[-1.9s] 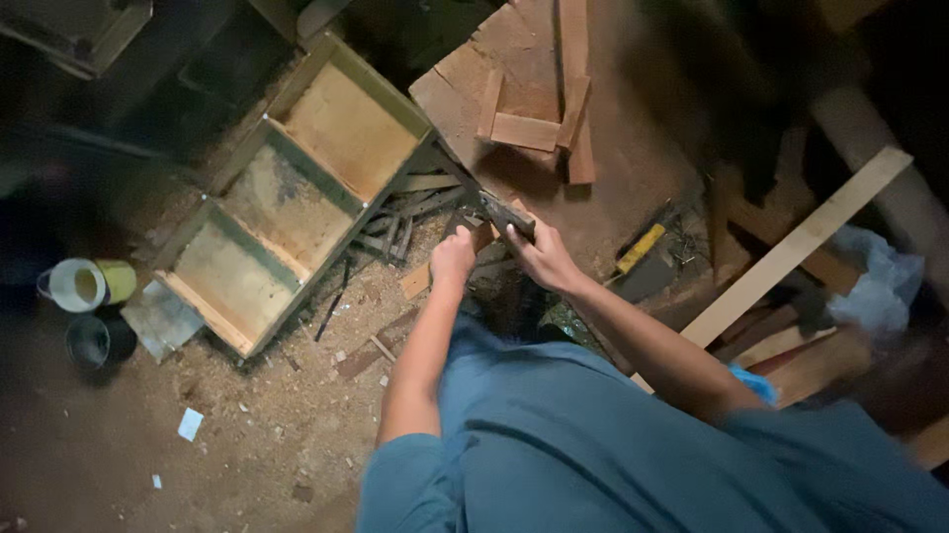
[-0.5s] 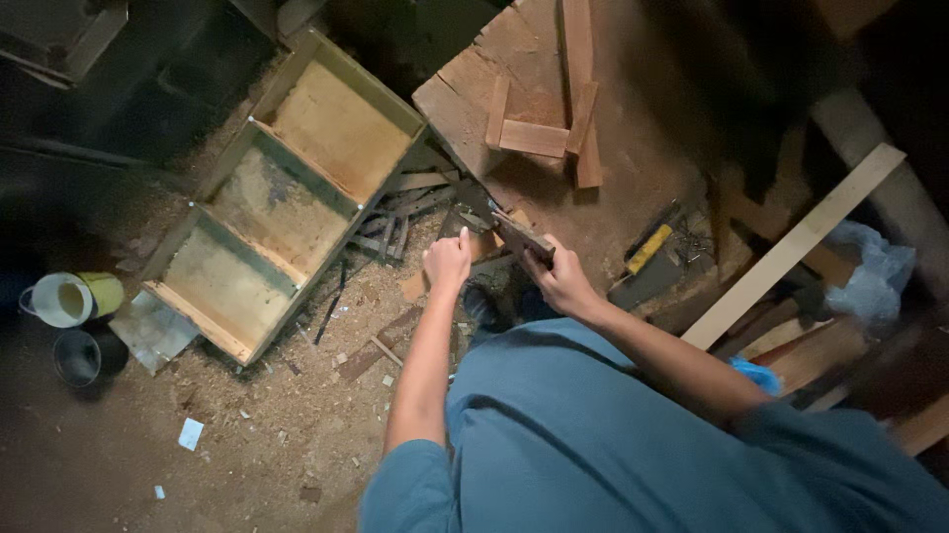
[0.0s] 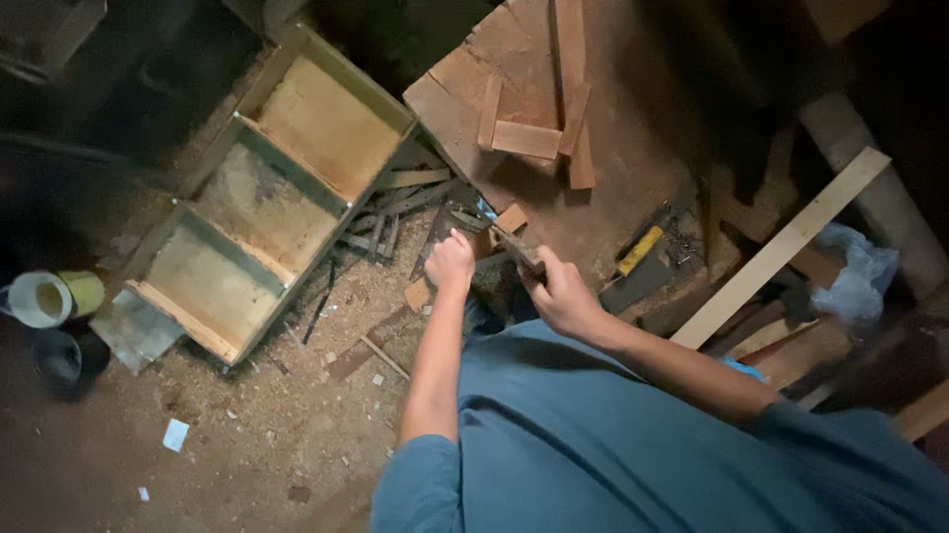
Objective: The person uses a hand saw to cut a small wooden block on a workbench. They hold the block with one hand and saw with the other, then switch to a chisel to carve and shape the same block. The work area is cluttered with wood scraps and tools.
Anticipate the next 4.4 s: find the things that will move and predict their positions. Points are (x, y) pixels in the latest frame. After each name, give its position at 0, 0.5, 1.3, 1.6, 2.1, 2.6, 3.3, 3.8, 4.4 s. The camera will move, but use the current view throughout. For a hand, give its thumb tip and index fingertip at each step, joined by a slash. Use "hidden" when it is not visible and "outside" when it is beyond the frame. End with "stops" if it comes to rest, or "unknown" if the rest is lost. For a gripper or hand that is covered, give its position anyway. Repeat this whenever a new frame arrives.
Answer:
hand saw: (515, 249) (507, 231) (504, 232) (515, 231) (504, 244) (501, 244) (507, 237) (500, 245) (497, 234)
right hand: (528, 273)/(535, 267) (520, 253)/(523, 241) (521, 256)/(518, 243) (523, 248)/(526, 243) (508, 265)/(518, 264) (509, 266)/(513, 258) (512, 249)/(516, 239) (514, 268)/(511, 253) (520, 266)/(521, 252)

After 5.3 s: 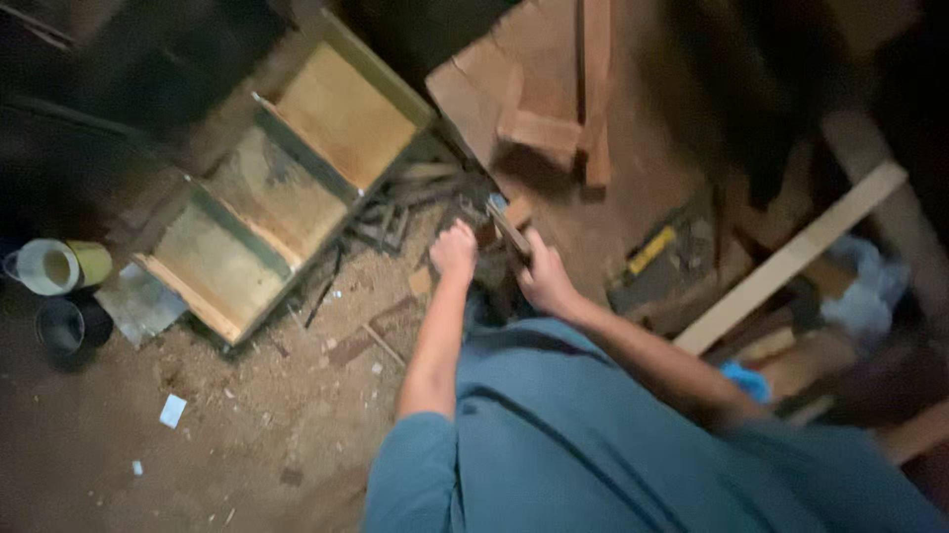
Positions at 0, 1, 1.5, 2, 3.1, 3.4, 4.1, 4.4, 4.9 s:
hand saw: (509, 232) (506, 223) (509, 231) (501, 223) (507, 227) (506, 233) (501, 209) (509, 215) (504, 219)
left hand: (460, 224)/(460, 244) (457, 229)/(455, 249) (459, 225)/(457, 245) (458, 226)/(457, 247) (456, 227)/(455, 249) (456, 227)/(454, 248) (468, 231)/(462, 249) (480, 253)/(472, 247) (485, 247)/(477, 251)
right hand: (524, 262)/(524, 243) (524, 253)/(531, 236) (521, 249)/(526, 233) (515, 244)/(519, 202) (519, 245)/(511, 207) (511, 255)/(501, 210) (508, 215)/(520, 211) (509, 224)/(520, 233) (512, 234)/(515, 239)

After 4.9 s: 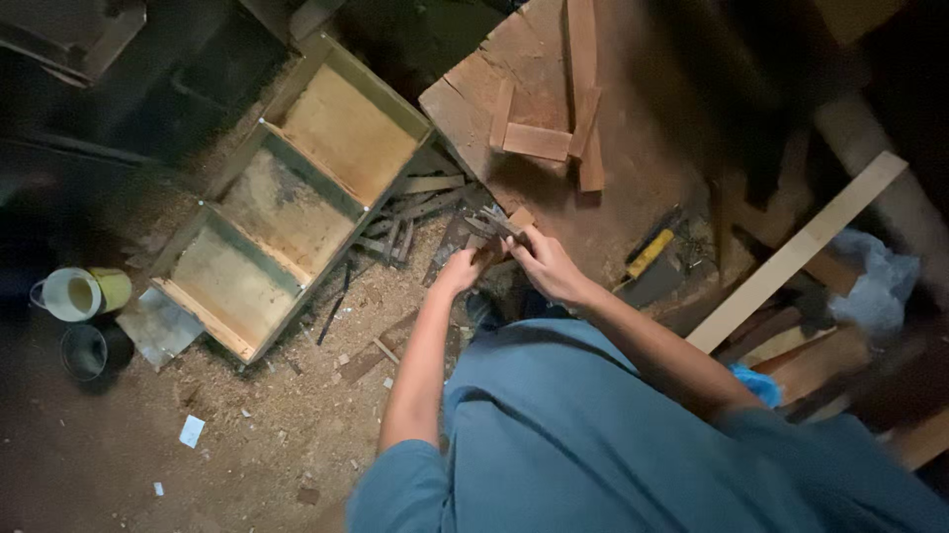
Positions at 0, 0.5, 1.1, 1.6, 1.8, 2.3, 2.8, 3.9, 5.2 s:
left hand: (489, 254)/(482, 258) (486, 249)/(484, 247) (485, 251)/(481, 253) (488, 254)/(482, 258) (483, 252)/(478, 255) (488, 255)/(483, 259) (492, 247)/(489, 232) (482, 245)/(479, 246) (483, 245)/(478, 250)
right hand: (513, 241)/(516, 246) (518, 246)/(523, 239) (523, 239)/(528, 228) (521, 252)/(522, 219) (521, 248)/(522, 214) (516, 244)/(512, 213) (510, 231)/(507, 201) (513, 246)/(501, 211) (522, 246)/(535, 230)

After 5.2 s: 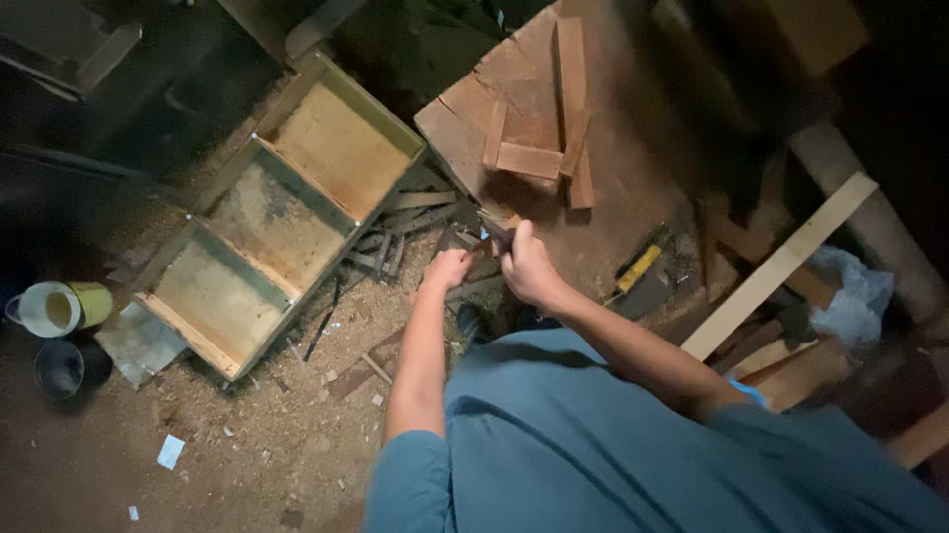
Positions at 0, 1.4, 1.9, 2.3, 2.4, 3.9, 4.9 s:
hand saw: (497, 234) (495, 243) (513, 256) (517, 262) (505, 256) stops
right hand: (514, 255)/(525, 240) (502, 261)/(513, 269) (517, 278)/(523, 281) (519, 276)/(519, 277) (518, 272)/(514, 270) (517, 270)/(517, 268) (507, 270)/(515, 273)

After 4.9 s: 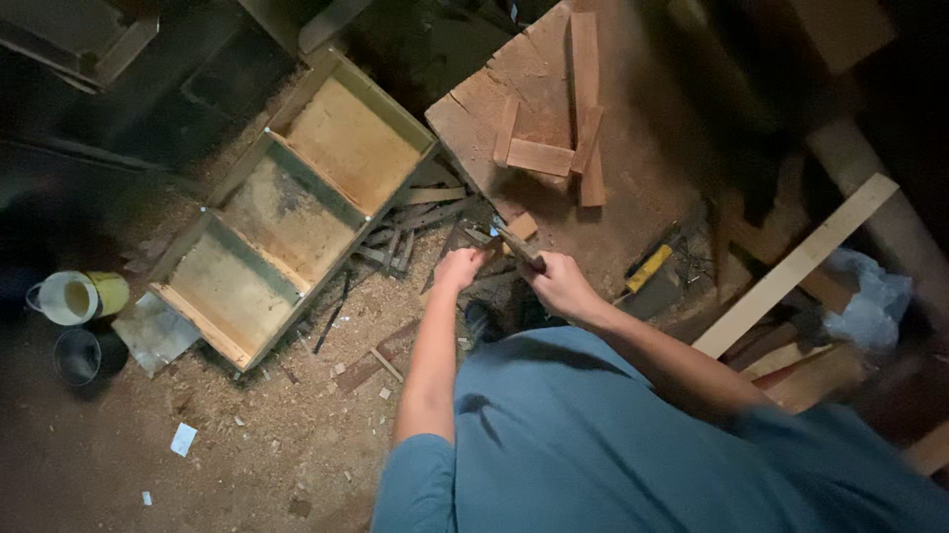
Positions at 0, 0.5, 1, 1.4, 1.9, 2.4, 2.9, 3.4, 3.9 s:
hand saw: (517, 247) (504, 234) (520, 246) (523, 246) (493, 225) (515, 244) (515, 243) (503, 229) (531, 249)
right hand: (523, 263)/(530, 265) (523, 260)/(516, 246) (518, 263)/(522, 265) (524, 260)/(513, 250) (518, 257)/(519, 250) (520, 260)/(529, 264) (518, 253)/(521, 241) (517, 251)/(511, 244) (533, 263)/(541, 264)

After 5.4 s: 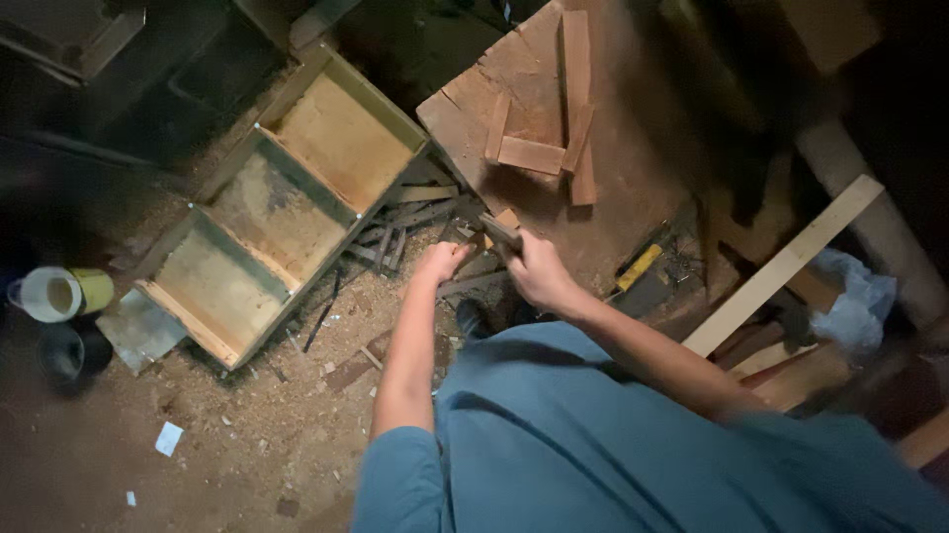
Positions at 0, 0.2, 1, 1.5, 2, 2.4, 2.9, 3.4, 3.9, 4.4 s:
hand saw: (500, 232) (497, 230) (502, 236) (498, 228) (485, 220) (487, 223) (497, 233) (484, 220) (498, 233) (491, 232)

